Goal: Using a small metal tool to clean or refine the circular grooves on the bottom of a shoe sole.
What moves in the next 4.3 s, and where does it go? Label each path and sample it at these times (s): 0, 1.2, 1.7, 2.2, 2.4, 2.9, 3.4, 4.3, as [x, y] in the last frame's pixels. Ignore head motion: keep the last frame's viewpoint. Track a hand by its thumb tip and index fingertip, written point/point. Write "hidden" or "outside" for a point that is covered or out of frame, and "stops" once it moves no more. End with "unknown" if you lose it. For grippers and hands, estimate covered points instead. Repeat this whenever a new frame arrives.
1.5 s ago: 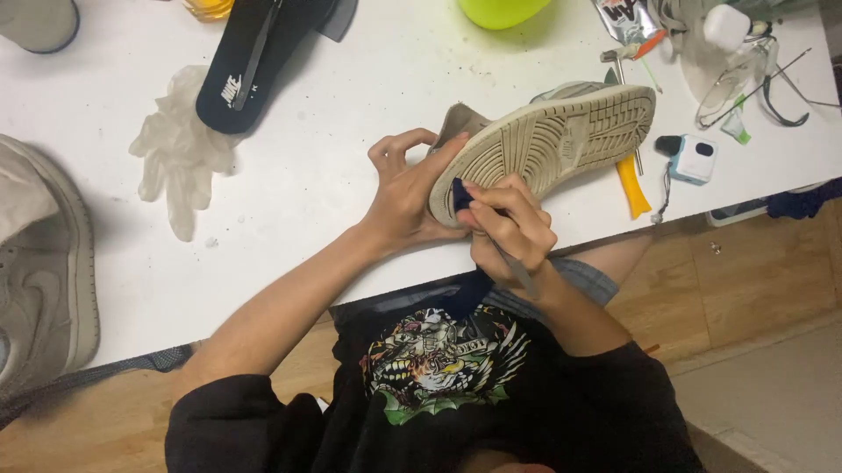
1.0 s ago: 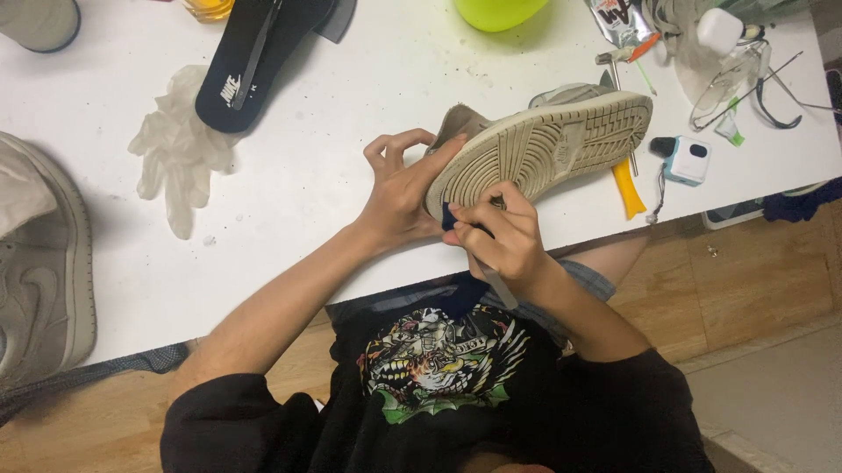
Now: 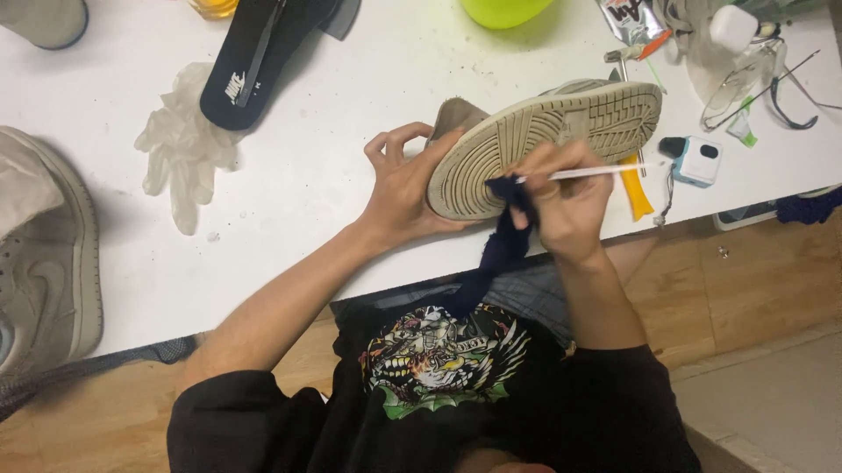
navy blue cloth strip: [504, 247] [522, 232] [522, 233] [526, 234] [522, 236] [482, 241] [487, 255] [511, 244]
metal tweezers: [581, 172] [613, 158] [612, 161] [613, 233] [607, 257] [613, 210] [581, 229] [584, 296]
left hand: [483, 215]/[462, 134] [460, 202]/[435, 102] [467, 206]/[454, 116] [517, 246]/[517, 213] [536, 251]/[533, 226] [462, 192]/[471, 183] [496, 215]/[503, 205] [507, 255]/[505, 237]
right hand: [531, 172]/[534, 179] [585, 145]/[582, 153] [584, 148]/[582, 157] [557, 212]/[559, 210] [537, 228]/[545, 226] [578, 193]/[580, 200] [509, 238]/[519, 229] [531, 276]/[531, 261]

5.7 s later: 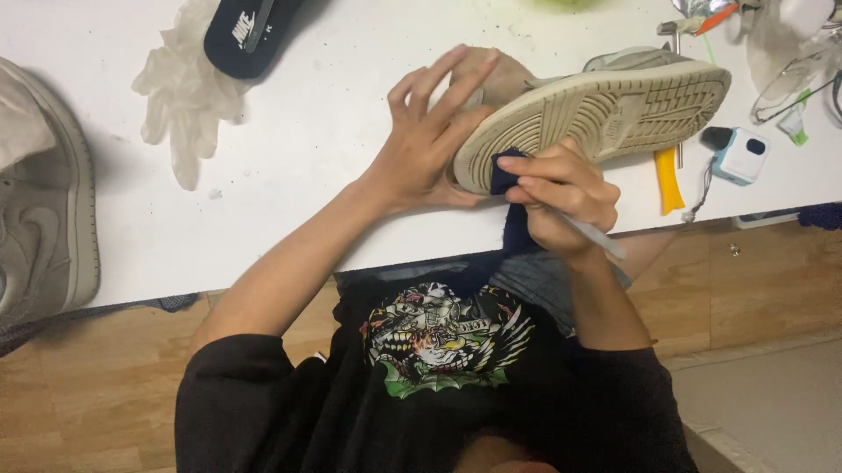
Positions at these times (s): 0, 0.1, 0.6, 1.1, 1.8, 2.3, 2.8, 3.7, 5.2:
navy blue cloth strip: [514, 231] [505, 235] [485, 177] [476, 199] [485, 156] [484, 199] [492, 156] [489, 191] [517, 233]
metal tweezers: [579, 225] [557, 237] [512, 248] [519, 263] [501, 234] [523, 253] [504, 232] [517, 255] [569, 216]
left hand: [513, 194]/[495, 114] [511, 199]/[500, 111] [502, 206]/[499, 114] [503, 204]/[500, 98] [489, 200]/[492, 101] [489, 206]/[490, 95] [486, 200]/[489, 101] [488, 198]/[487, 91] [492, 192]/[491, 82]
right hand: [511, 180]/[518, 183] [490, 188]/[503, 191] [473, 190]/[483, 197] [469, 211]/[481, 219] [475, 164]/[484, 174] [479, 210]/[492, 215] [481, 164]/[490, 171] [483, 197]/[494, 214] [502, 185]/[511, 197]

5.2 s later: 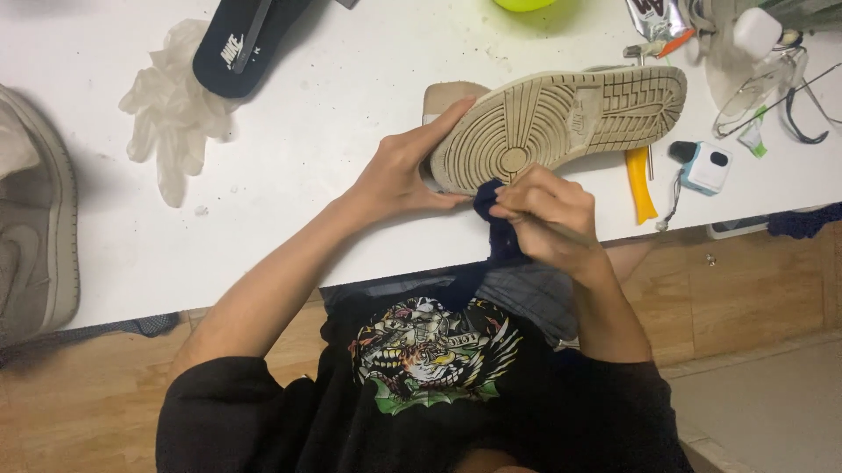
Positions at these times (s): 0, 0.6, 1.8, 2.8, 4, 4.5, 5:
navy blue cloth strip: [501, 242] [493, 247] [497, 248] [479, 169] [509, 243] [528, 224] [530, 237]
metal tweezers: [550, 225] [531, 252] [532, 247] [494, 240] [529, 240] [574, 200] [586, 238]
right hand: [486, 197]/[494, 207] [474, 204]/[482, 217] [481, 212]/[492, 222] [474, 178]/[476, 195] [502, 179]/[508, 188] [548, 140]/[551, 150] [536, 201]/[542, 207]

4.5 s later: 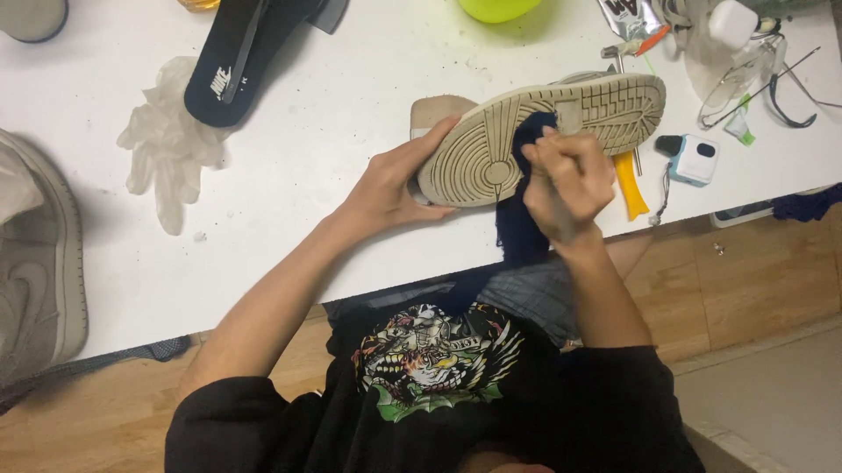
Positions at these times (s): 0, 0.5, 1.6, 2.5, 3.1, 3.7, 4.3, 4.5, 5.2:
navy blue cloth strip: [516, 223] [519, 237] [514, 229] [503, 248] [478, 286] [434, 326] [524, 237] [534, 237] [535, 239]
metal tweezers: [559, 197] [574, 234] [584, 191] [505, 211] [458, 254] [529, 230] [590, 208] stops
left hand: [461, 213]/[456, 116] [460, 209]/[458, 110] [456, 205]/[455, 106] [457, 207]/[451, 104] [453, 205]/[440, 110] stops
right hand: [529, 139]/[533, 150] [523, 200]/[529, 206] [534, 164]/[543, 170] [474, 150]/[482, 159] [455, 191]/[460, 209] [379, 331]/[396, 347] [545, 196]/[557, 195] [561, 193]/[571, 198] [552, 193]/[557, 198]

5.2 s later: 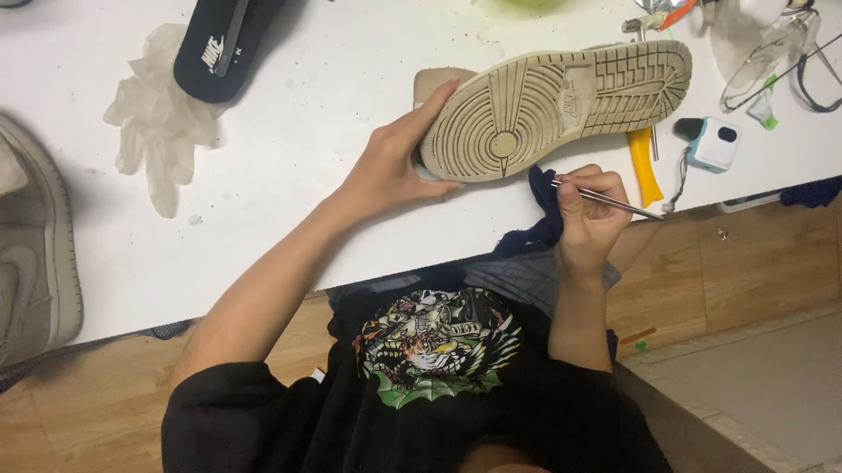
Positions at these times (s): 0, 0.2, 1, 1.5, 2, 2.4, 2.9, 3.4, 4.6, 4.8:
beige high-top sneaker: [554, 105] [554, 106] [559, 110] [560, 107] [558, 106] [562, 105] [563, 104] [564, 105] [543, 86] [545, 86]
navy blue cloth strip: [545, 229] [538, 233] [506, 220] [510, 224] [538, 227] [544, 222] [510, 224] [507, 225] [505, 221] [522, 228]
metal tweezers: [606, 200] [594, 226] [545, 234] [554, 235] [598, 212] [604, 211] [527, 244] [522, 243] [541, 242] [573, 225]
left hand: [467, 189]/[451, 84] [466, 188]/[451, 85] [467, 191]/[460, 86] [467, 191]/[461, 84] [469, 185]/[462, 69] [497, 180]/[469, 80] [500, 173]/[473, 80] [498, 177]/[474, 82] [486, 163]/[450, 73] [487, 161]/[450, 73]
right hand: [564, 181]/[569, 186] [561, 197]/[567, 196] [506, 188]/[511, 193] [515, 195]/[519, 200] [559, 187]/[564, 194] [571, 182]/[575, 184] [503, 195]/[512, 198] [501, 192]/[508, 194] [513, 198]/[519, 206] [536, 192]/[539, 198]

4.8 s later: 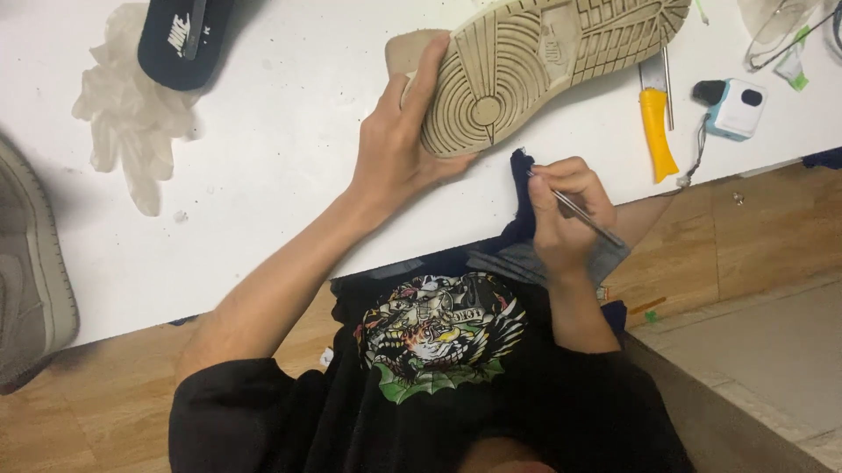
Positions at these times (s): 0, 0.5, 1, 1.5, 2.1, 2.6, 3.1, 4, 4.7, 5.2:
navy blue cloth strip: [522, 217] [543, 193] [563, 192] [538, 191] [491, 158] [489, 159] [490, 163] [530, 182] [552, 182] [646, 90]
metal tweezers: [578, 212] [592, 173] [633, 198] [595, 186] [525, 214] [529, 216] [532, 216] [597, 191] [674, 112] outside
right hand: [537, 177]/[541, 183] [563, 150]/[566, 173] [598, 148]/[602, 164] [551, 149]/[560, 160] [487, 162]/[499, 172] [489, 164]/[502, 182] [493, 168]/[506, 187] [623, 174]/[579, 125] [607, 118]/[601, 117] outside

